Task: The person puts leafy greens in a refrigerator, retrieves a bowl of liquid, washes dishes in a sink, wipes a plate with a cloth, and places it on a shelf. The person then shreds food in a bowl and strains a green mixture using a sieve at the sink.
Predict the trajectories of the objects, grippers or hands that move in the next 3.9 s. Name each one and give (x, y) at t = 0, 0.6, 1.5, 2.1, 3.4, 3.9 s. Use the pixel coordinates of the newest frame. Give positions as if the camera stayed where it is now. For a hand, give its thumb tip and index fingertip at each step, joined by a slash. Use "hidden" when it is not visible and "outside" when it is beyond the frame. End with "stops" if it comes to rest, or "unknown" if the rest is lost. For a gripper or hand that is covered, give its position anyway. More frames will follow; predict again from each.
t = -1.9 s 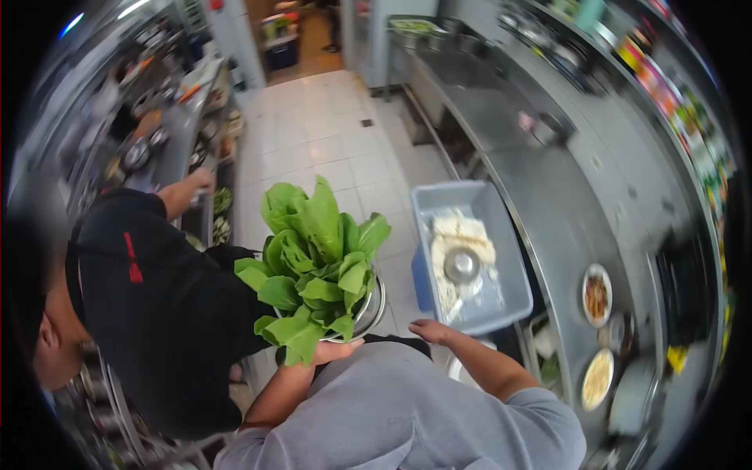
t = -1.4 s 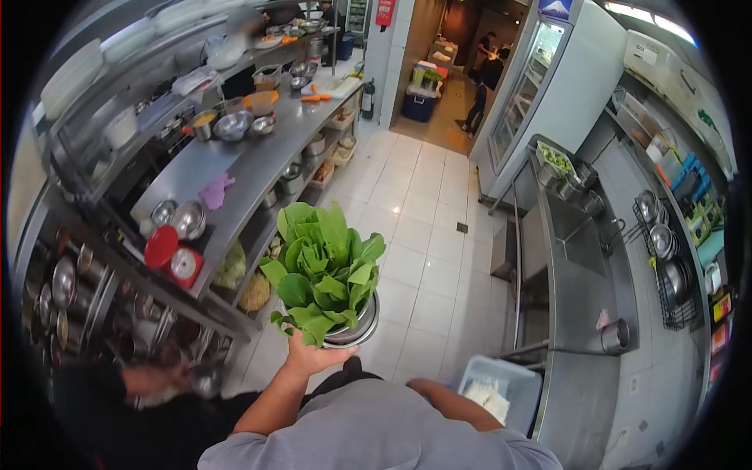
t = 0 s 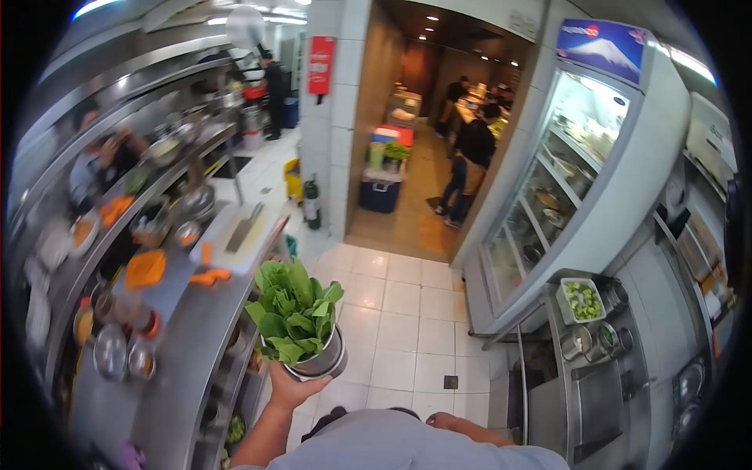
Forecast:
steel pot of leafy greens: (300, 325) (356, 191) (411, 129) (448, 119) (471, 136) (489, 162)
glass refrigerator door: (546, 200) (546, 200) (546, 200) (568, 167) (524, 238) (492, 349)
left hand: (329, 381)/(296, 334) (368, 220)/(346, 197) (405, 141)/(406, 132) (442, 128)/(445, 124) (453, 139)/(465, 140) (472, 162)/(486, 164)
right hand: (423, 425)/(427, 423) (425, 353)/(424, 354) (429, 258)/(435, 266) (486, 175)/(491, 179) (449, 199)/(454, 208) (445, 196)/(438, 206)

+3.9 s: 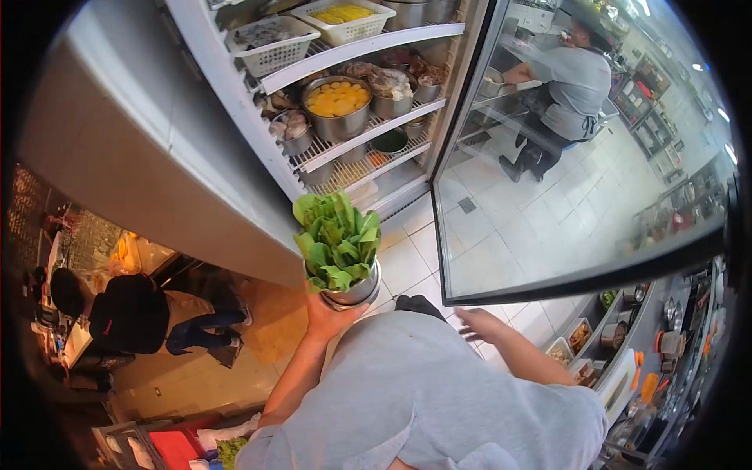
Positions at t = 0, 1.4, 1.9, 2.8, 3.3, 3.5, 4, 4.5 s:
steel pot of leafy greens: (340, 253) (429, 159) (383, 153) (353, 173) (353, 163) stops
small steel bowl of chopped greens: hidden (348, 161) (349, 162) (342, 174) (355, 182) (375, 180) (390, 166) (384, 180)
left hand: (364, 305)/(324, 265) (359, 178)/(340, 172) (357, 171)/(339, 172) (352, 193)/(333, 194) (362, 204)/(342, 200) (379, 204)/(361, 196) (396, 190)/(376, 182) (387, 205)/(371, 198)
right hand: (456, 312)/(459, 315) (438, 176)/(434, 174) (389, 161)/(390, 158) (357, 162)/(358, 163) (388, 175)/(390, 175) (405, 185)/(408, 193) (399, 151)/(400, 157) (408, 145)/(408, 153)

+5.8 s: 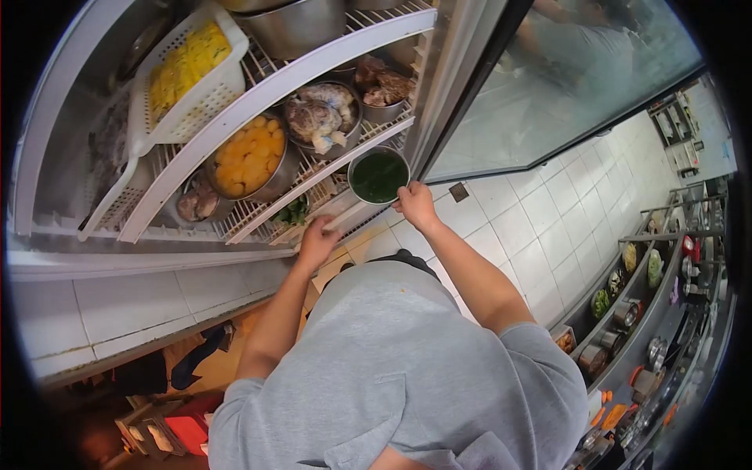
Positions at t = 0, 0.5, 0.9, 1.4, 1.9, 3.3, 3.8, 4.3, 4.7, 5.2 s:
glass refrigerator door: (552, 85) (552, 85) (552, 85) (552, 85) (552, 85) (557, 73) (595, 203) (248, 270) stops
steel bowl for green liquid: (378, 175) (349, 165) (349, 166) (393, 211) (510, 321) (647, 243) (654, 216) (643, 195) (632, 173) (593, 99)
left hand: (341, 231)/(333, 217) (308, 311)/(306, 312) (308, 313)/(310, 313) (306, 294)/(304, 296) (379, 256)/(374, 255) (594, 176)/(591, 168) (610, 239)/(604, 226) (632, 204)/(626, 206) (616, 178)/(615, 179) (581, 106)/(581, 107)
right hand: (401, 187)/(399, 195) (365, 162)/(364, 169) (365, 163)/(364, 169) (412, 232)/(407, 237) (503, 341)/(495, 346) (639, 262)/(635, 265) (651, 229)/(649, 234) (643, 202)/(641, 208) (632, 181)/(631, 188) (608, 140)/(605, 147)

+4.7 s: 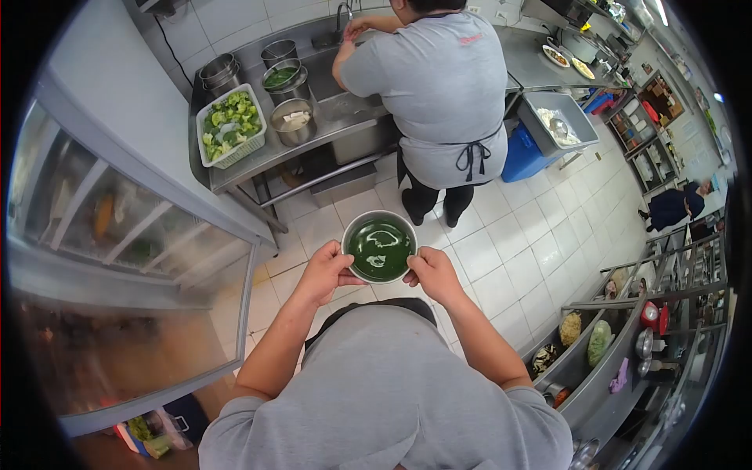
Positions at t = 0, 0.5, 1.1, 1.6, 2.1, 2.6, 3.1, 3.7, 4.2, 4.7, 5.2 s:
steel bowl for green liquid: (380, 247) (320, 149) (293, 58) (298, 40) (319, 39) (336, 46) (344, 66) (346, 71) (344, 68) (342, 64) (353, 42)
left hand: (351, 255)/(348, 257) (296, 161)/(296, 162) (276, 70)/(275, 71) (284, 47)/(288, 49) (305, 46)/(306, 46) (331, 53)/(331, 54) (340, 73)/(337, 71) (340, 79)/(338, 76) (338, 77)/(336, 73) (334, 73)/(332, 72) (346, 47)/(346, 44)
right hand: (412, 258)/(412, 269) (408, 195)/(409, 206) (421, 183)/(427, 187) (430, 230)/(433, 239) (413, 219)/(414, 229) (417, 218)/(418, 224) (415, 230)/(414, 235) (411, 227)/(411, 236) (411, 225)/(413, 234) (415, 232)/(416, 241) (426, 247)/(425, 253)

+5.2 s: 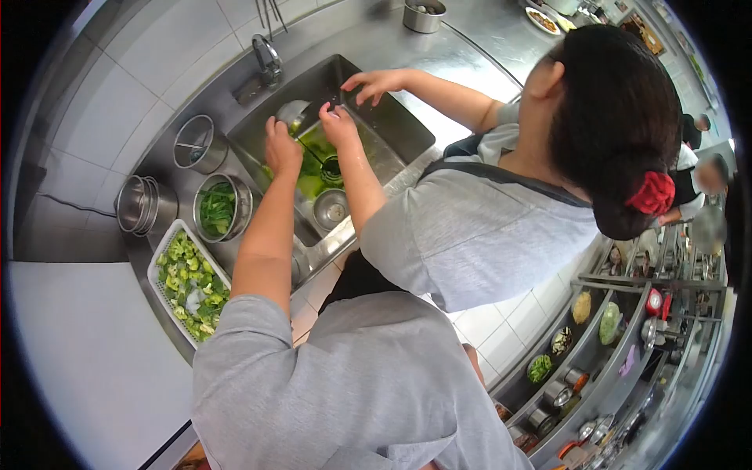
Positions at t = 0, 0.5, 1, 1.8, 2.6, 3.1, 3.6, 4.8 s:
steel bowl for green liquid: (294, 116) (306, 95) (304, 95) (320, 143) (332, 129) (322, 140) (319, 140) (331, 133)
left hand: (286, 133)/(283, 124) (292, 83)/(286, 79) (304, 91)/(298, 89) (309, 149)/(308, 152) (314, 133)/(313, 130) (310, 140)/(308, 138) (306, 151)/(305, 149) (315, 137)/(312, 135)
right hand: (453, 345)/(453, 349) (440, 329)/(443, 333) (434, 338)/(436, 343) (431, 338)/(434, 342) (430, 327)/(433, 332) stops

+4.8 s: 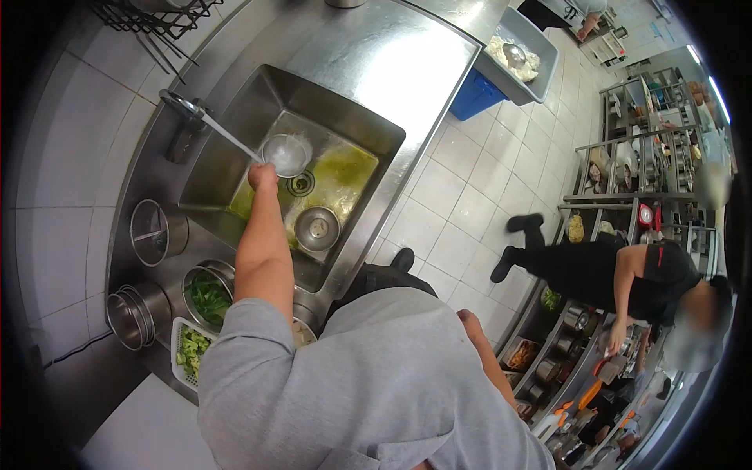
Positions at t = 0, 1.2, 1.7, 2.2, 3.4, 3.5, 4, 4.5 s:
steel bowl for green liquid: (287, 155) (280, 178) (260, 169) (280, 163) (280, 183) (281, 184) (358, 190) outside
left hand: (272, 167)/(268, 165) (266, 192)/(268, 191) (247, 172)/(243, 170) (267, 176)/(266, 174) (266, 187)/(261, 183) (265, 187)/(260, 182) (343, 188)/(345, 186) (342, 29)/(342, 14)
right hand: (453, 316)/(457, 317) (455, 312)/(459, 314) (454, 312)/(458, 313) (454, 313)/(459, 315) (453, 305)/(456, 306) (455, 301)/(459, 302) (483, 285)/(484, 285) (496, 266)/(495, 271)

